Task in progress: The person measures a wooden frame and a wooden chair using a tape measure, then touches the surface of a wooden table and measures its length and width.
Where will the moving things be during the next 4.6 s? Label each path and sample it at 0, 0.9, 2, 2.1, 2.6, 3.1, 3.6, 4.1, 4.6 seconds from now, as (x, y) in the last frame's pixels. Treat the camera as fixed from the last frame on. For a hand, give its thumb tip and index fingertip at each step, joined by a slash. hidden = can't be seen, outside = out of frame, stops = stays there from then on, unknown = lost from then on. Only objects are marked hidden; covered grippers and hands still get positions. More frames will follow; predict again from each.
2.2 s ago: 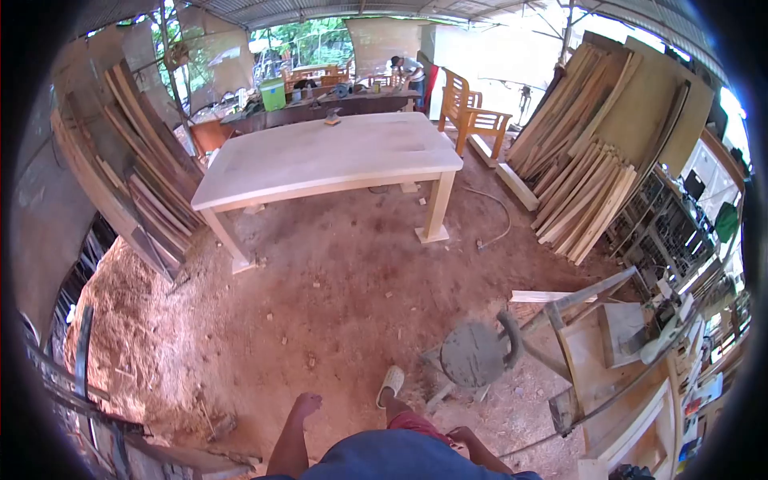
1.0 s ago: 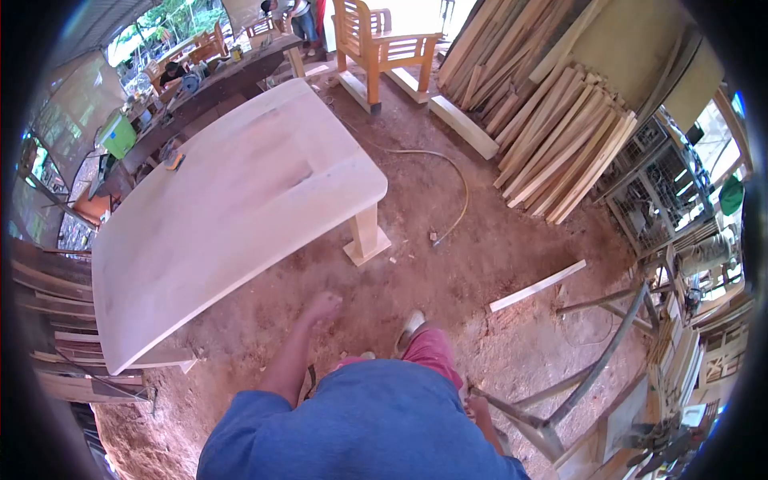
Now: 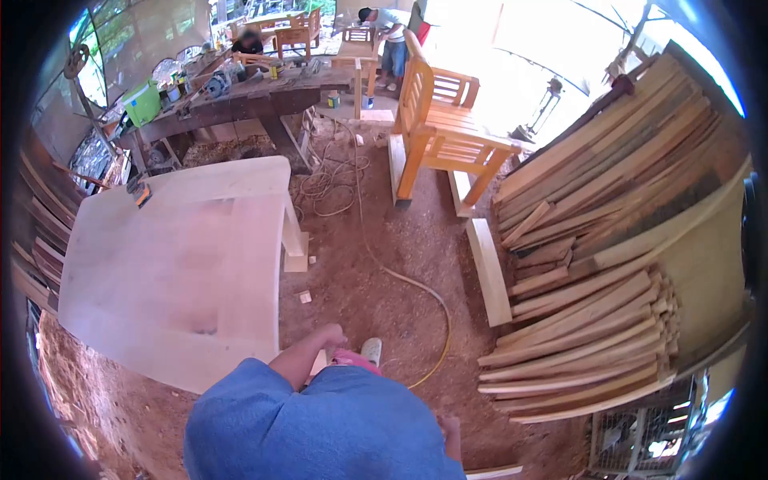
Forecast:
left hand: (344, 341)/(339, 340) (395, 254)/(389, 262) (477, 184)/(470, 188) (483, 183)/(477, 187) (514, 158)/(511, 160) (520, 130)/(516, 134) (503, 124)/(501, 129) (498, 116)/(497, 121) (509, 99)/(506, 102)
right hand: (436, 416)/(437, 418) (510, 284)/(504, 280) (543, 246)/(539, 248) (551, 237)/(547, 237) (554, 267)/(550, 267) (562, 217)/(557, 215) (568, 140)/(565, 139) (572, 157)/(574, 161) (546, 148)/(546, 151)

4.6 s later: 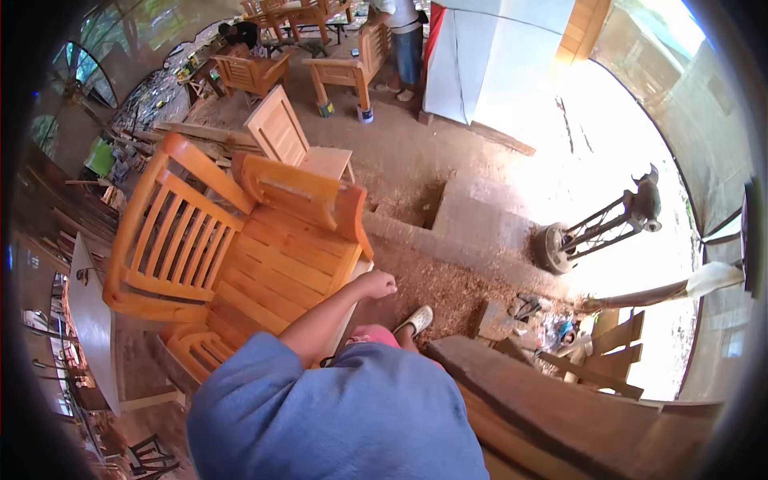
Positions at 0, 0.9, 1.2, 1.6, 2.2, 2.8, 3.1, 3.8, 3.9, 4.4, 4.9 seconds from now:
left hand: (394, 288)/(389, 286) (450, 185)/(442, 189) (453, 162)/(447, 166) (418, 230)/(412, 236) (452, 167)/(448, 174) (453, 180)/(449, 188) (441, 164)/(441, 172) (433, 176)/(434, 179) (437, 175)/(439, 179) (404, 134)/(404, 141) (374, 134)/(372, 139)
right hand: (448, 401)/(448, 402) (548, 256)/(546, 261) (555, 234)/(553, 238) (549, 184)/(546, 188) (573, 229)/(570, 230) (567, 216)/(564, 216) (541, 171)/(538, 171) (481, 117)/(476, 119) (479, 121)/(475, 123) (447, 108)/(443, 110) (395, 103)/(392, 105)

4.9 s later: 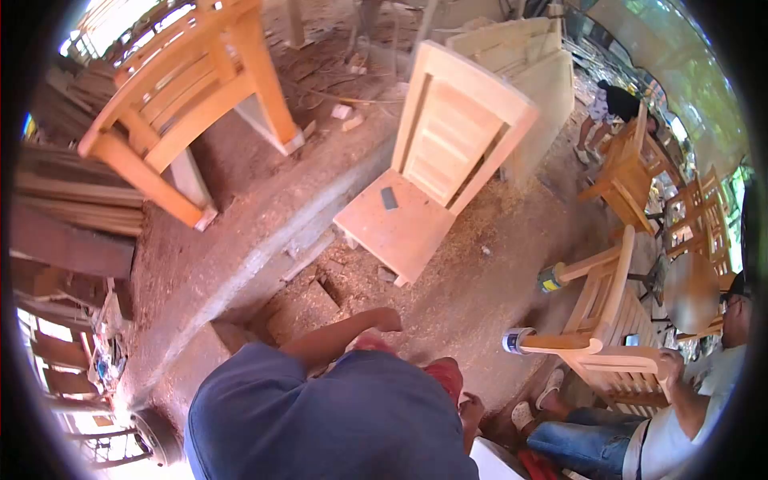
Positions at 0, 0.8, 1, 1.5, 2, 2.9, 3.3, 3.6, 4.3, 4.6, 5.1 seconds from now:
left hand: (396, 332)/(394, 325) (482, 244)/(472, 244) (498, 223)/(491, 225) (537, 181)/(532, 179) (582, 172)/(577, 172) (664, 225)/(661, 226) (697, 240)/(697, 239) (724, 233)/(725, 234) (728, 241)/(732, 245) stops
right hand: (465, 403)/(463, 394) (584, 266)/(582, 266) (598, 245)/(597, 243) (625, 237)/(624, 244) (627, 227)/(623, 235) (656, 262)/(653, 267) (681, 276)/(679, 280) (707, 257)/(707, 259) (722, 245)/(722, 247) (726, 239)/(729, 244) (725, 239)/(725, 248)

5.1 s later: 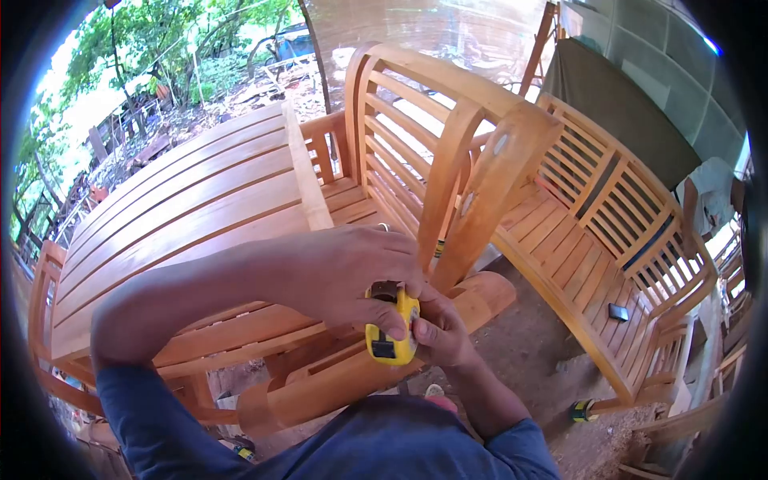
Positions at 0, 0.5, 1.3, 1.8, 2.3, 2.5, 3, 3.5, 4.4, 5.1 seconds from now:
yellow tape measure: (391, 326) (400, 273) (391, 302) (392, 302) (398, 291) (405, 283) (414, 285) (414, 286) stops
left hand: (402, 328)/(412, 294) (416, 226)/(406, 221) (397, 210)/(394, 189) (401, 210)/(398, 193) (413, 202)/(402, 180) (407, 181)/(393, 167) (327, 294)/(318, 251) (255, 321)/(234, 287) (199, 339)/(153, 325) (170, 331)/(130, 329)
right hand: (420, 331)/(389, 281) (396, 281)/(394, 254) (401, 269)/(395, 272) (403, 264)/(394, 275) (415, 252)/(404, 260) (423, 246)/(411, 255) (422, 244)/(407, 256) (420, 247)/(408, 257) stops

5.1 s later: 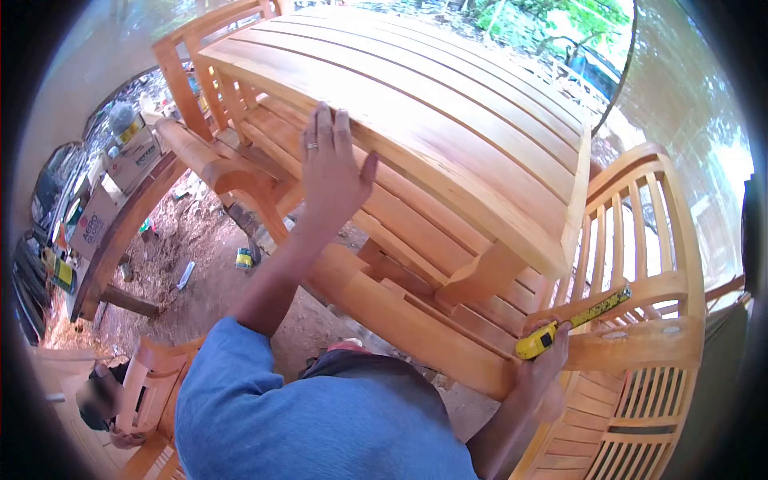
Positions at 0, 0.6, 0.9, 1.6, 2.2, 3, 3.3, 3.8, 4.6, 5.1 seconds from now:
left hand: (370, 151)/(342, 109) (374, 148)/(365, 116) (392, 160)/(383, 126) (419, 179)/(425, 148) (391, 163)/(393, 127) (374, 143)/(367, 101) (372, 136)/(374, 105) stops
right hand: (570, 325)/(557, 318) (569, 324)/(556, 321) (571, 325)/(556, 321) (567, 324)/(556, 321) (570, 325)/(557, 321) (577, 334)/(565, 332) stops

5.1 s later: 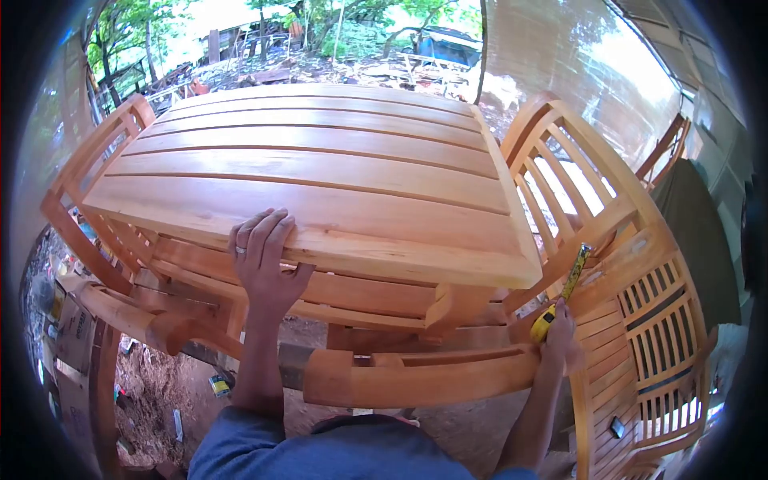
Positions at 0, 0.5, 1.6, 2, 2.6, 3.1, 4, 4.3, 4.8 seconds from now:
left hand: (300, 249)/(290, 220) (303, 246)/(291, 220) (307, 248)/(295, 221) (315, 254)/(296, 221) (311, 251)/(294, 221) (307, 254)/(295, 222) stops

